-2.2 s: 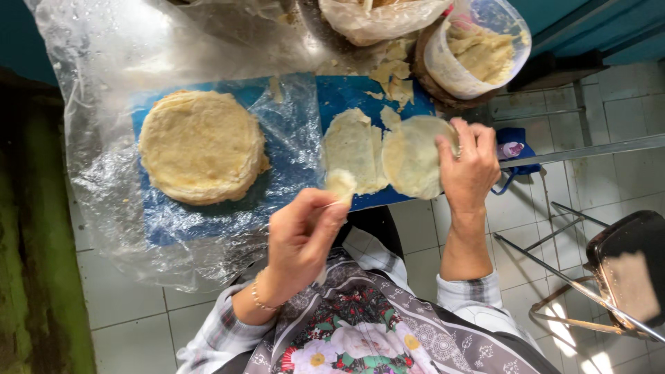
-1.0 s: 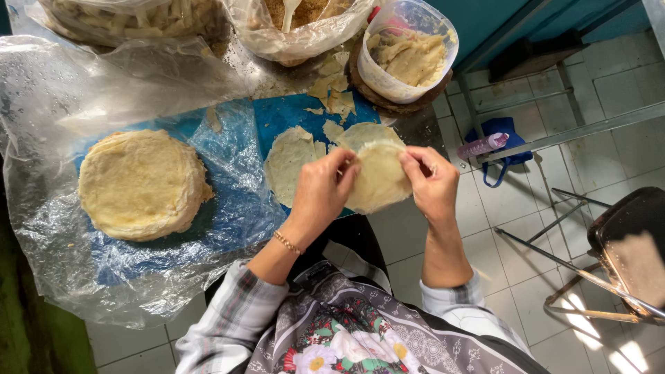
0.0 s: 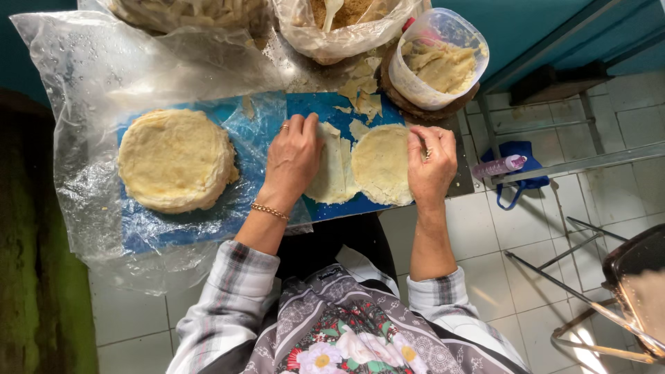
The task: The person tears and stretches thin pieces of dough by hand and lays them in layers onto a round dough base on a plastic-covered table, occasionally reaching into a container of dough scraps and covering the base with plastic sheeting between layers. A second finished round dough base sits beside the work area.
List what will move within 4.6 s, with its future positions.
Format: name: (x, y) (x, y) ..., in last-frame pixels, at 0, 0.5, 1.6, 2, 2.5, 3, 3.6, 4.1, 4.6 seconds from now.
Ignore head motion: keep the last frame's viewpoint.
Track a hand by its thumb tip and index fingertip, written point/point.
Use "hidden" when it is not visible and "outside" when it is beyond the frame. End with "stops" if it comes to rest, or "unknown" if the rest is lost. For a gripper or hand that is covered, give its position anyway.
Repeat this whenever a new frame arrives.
torn thin dough sheet: (332, 166) (349, 169) (395, 153) (391, 152) (381, 157) (276, 171) stops
left hand: (317, 141)/(314, 121) (341, 161)/(337, 144) (368, 145)/(369, 133) (366, 152)/(361, 127) (360, 158)/(351, 149) (217, 185)/(210, 177) (154, 194)/(150, 194) (153, 190)/(129, 177) (144, 198)/(98, 176)
right hand: (409, 136)/(411, 130) (346, 170)/(347, 131) (422, 148)/(428, 147) (419, 152)/(427, 150) (401, 155)/(414, 150) (309, 163)/(307, 151) (181, 197)/(171, 176) (159, 187)/(168, 174) (160, 175)/(164, 163)

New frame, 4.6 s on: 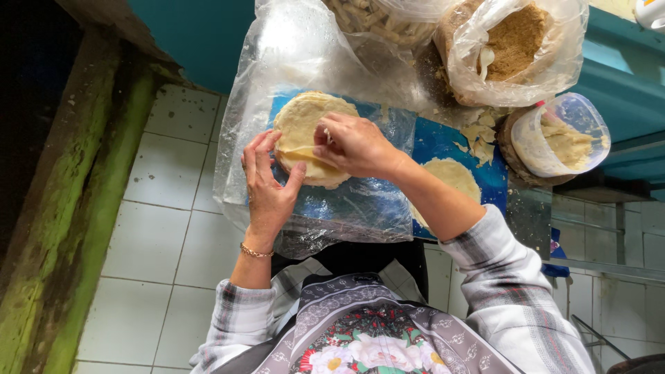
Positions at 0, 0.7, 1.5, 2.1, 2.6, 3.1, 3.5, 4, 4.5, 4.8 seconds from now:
thin pale dough sheet: (308, 135) (316, 121) (362, 91) (408, 94) (392, 178) (382, 204) (394, 194) (407, 196) (412, 204) (426, 206)
left hand: (302, 165)/(283, 135) (301, 166)/(259, 127) (302, 170)/(298, 147) (366, 181)/(378, 164) (372, 180)/(391, 165) (383, 200)/(392, 195) (393, 207)/(394, 183) (412, 226)/(406, 220) (408, 226)/(407, 222) (397, 212)/(397, 207)
right hand: (317, 151)/(324, 142) (292, 157)/(301, 140) (383, 57)/(390, 60) (451, 84)/(457, 84) (423, 199)/(436, 179) (414, 193)/(436, 177) (407, 213)/(403, 211) (420, 217)/(420, 209) (415, 226)/(420, 207) (440, 216)/(447, 202)

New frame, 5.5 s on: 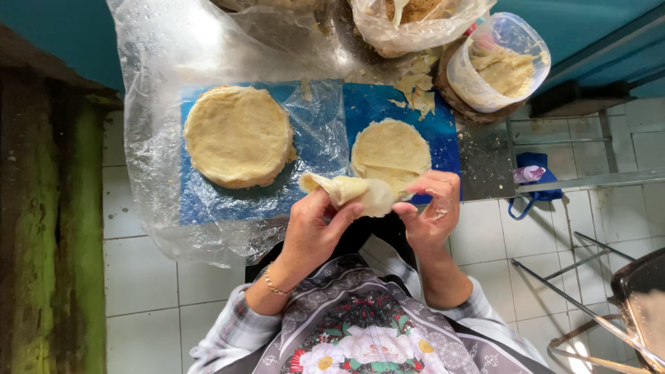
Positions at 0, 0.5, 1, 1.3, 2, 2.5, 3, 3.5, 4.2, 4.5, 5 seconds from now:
thin pale dough sheet: (353, 192) (359, 209) (358, 204) (353, 221) (358, 198) (358, 204) (356, 201) (357, 206) (360, 217) (357, 208) (356, 208)
left hand: (358, 207)/(355, 189) (347, 225)/(350, 216) (357, 221)/(351, 214) (361, 224)/(347, 198) (357, 205)/(353, 198) (346, 197)/(345, 188) (356, 211)/(354, 203) (353, 212)/(354, 208) (354, 224)/(347, 201) (354, 216)/(350, 208) (361, 224)/(348, 200)
right hand: (393, 202)/(413, 182) (376, 195)/(378, 188) (364, 217)/(373, 192) (363, 214)/(370, 204) (364, 207)/(372, 190) (373, 199)/(372, 193) (362, 217)/(369, 201) (368, 205)/(365, 199) (371, 203)/(371, 201) (365, 218)/(363, 202) (369, 208)/(368, 199)

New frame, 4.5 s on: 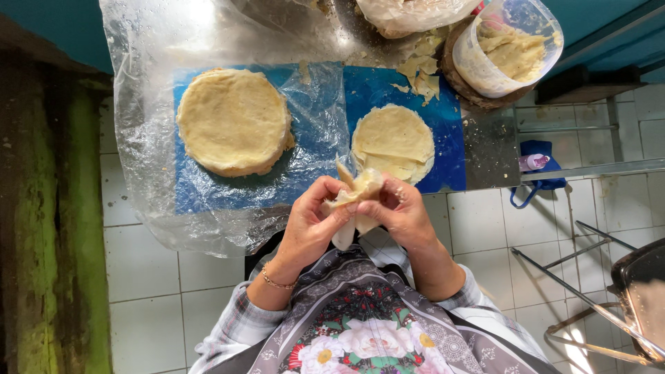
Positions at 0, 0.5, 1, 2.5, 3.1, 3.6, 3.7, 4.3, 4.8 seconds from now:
thin pale dough sheet: (357, 197) (356, 198) (357, 202) (364, 197) (367, 205) (379, 205) (377, 202) (382, 183) (393, 184)
left hand: (354, 206)/(349, 197) (362, 214)/(348, 189) (350, 195)/(345, 184) (354, 202)/(349, 195) (350, 195)/(351, 192) (357, 207)/(359, 201) (362, 206)/(363, 198) (370, 206)/(337, 166) (371, 194)/(363, 186)
right hand: (366, 208)/(363, 191) (369, 197)/(368, 188) (363, 200)/(370, 189) (367, 217)/(372, 192) (372, 201)/(377, 192) (405, 182)/(408, 176) (394, 185)/(404, 169) (400, 187)/(408, 168) (419, 208)/(423, 179)

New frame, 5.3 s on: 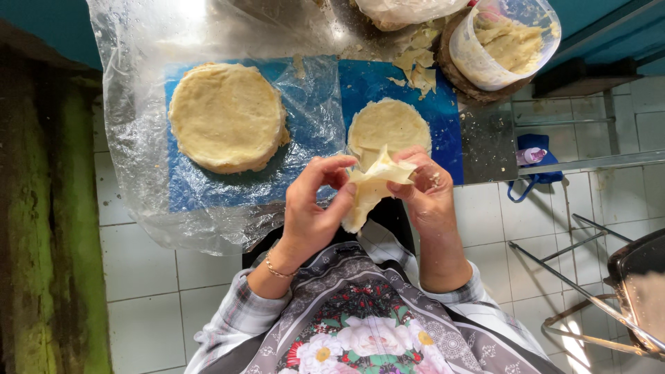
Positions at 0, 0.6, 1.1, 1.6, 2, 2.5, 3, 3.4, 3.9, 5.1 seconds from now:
thin pale dough sheet: (373, 184) (372, 194) (365, 193) (373, 194) (362, 202) (355, 211) (359, 201) (353, 200) (359, 209) (347, 192)
left hand: (354, 185)/(352, 162) (356, 190)/(347, 183) (350, 177)/(347, 170) (362, 187)/(359, 182) (353, 192)/(346, 189) (347, 197)/(342, 192) (342, 197)/(346, 177) (342, 204)/(344, 180) (344, 201)/(341, 194) (313, 178)/(321, 177)
right hand: (390, 186)/(398, 177) (375, 186)/(386, 177) (374, 187)/(379, 180) (362, 213)/(370, 183) (370, 200)/(376, 196) (366, 204)/(373, 193) (362, 199)/(362, 178) (370, 191)/(368, 175) (377, 190)/(371, 179) (373, 177)/(374, 168)

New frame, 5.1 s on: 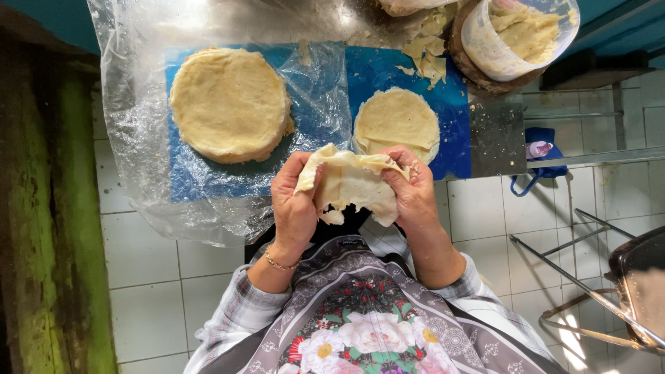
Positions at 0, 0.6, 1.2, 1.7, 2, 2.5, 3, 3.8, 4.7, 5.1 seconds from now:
thin pale dough sheet: (353, 184) (392, 166) (419, 151) (425, 156) (461, 144) (465, 70) (417, 121) (410, 126) stops
thin pale dough sheet: hidden (249, 143) (311, 125) (311, 125) (311, 125) (311, 125) (311, 125) (311, 127) (364, 174) (387, 100)
left hand: (319, 169)/(326, 168) (237, 132)/(244, 123) (398, 154)/(392, 107) (400, 143)/(419, 98) (458, 123)/(475, 107) (435, 75)/(443, 62) (389, 149)/(398, 141) (315, 152)/(313, 143) (365, 181)/(365, 156) (401, 64)/(400, 62)
right hand: (379, 169)/(380, 159) (426, 141)/(407, 128) (446, 136)/(403, 128) (453, 133)/(433, 140) (428, 139)/(442, 121) (464, 89)/(474, 82) (422, 155)/(427, 149) (334, 167)/(331, 134) (379, 170)/(379, 161) (474, 31)/(477, 13)

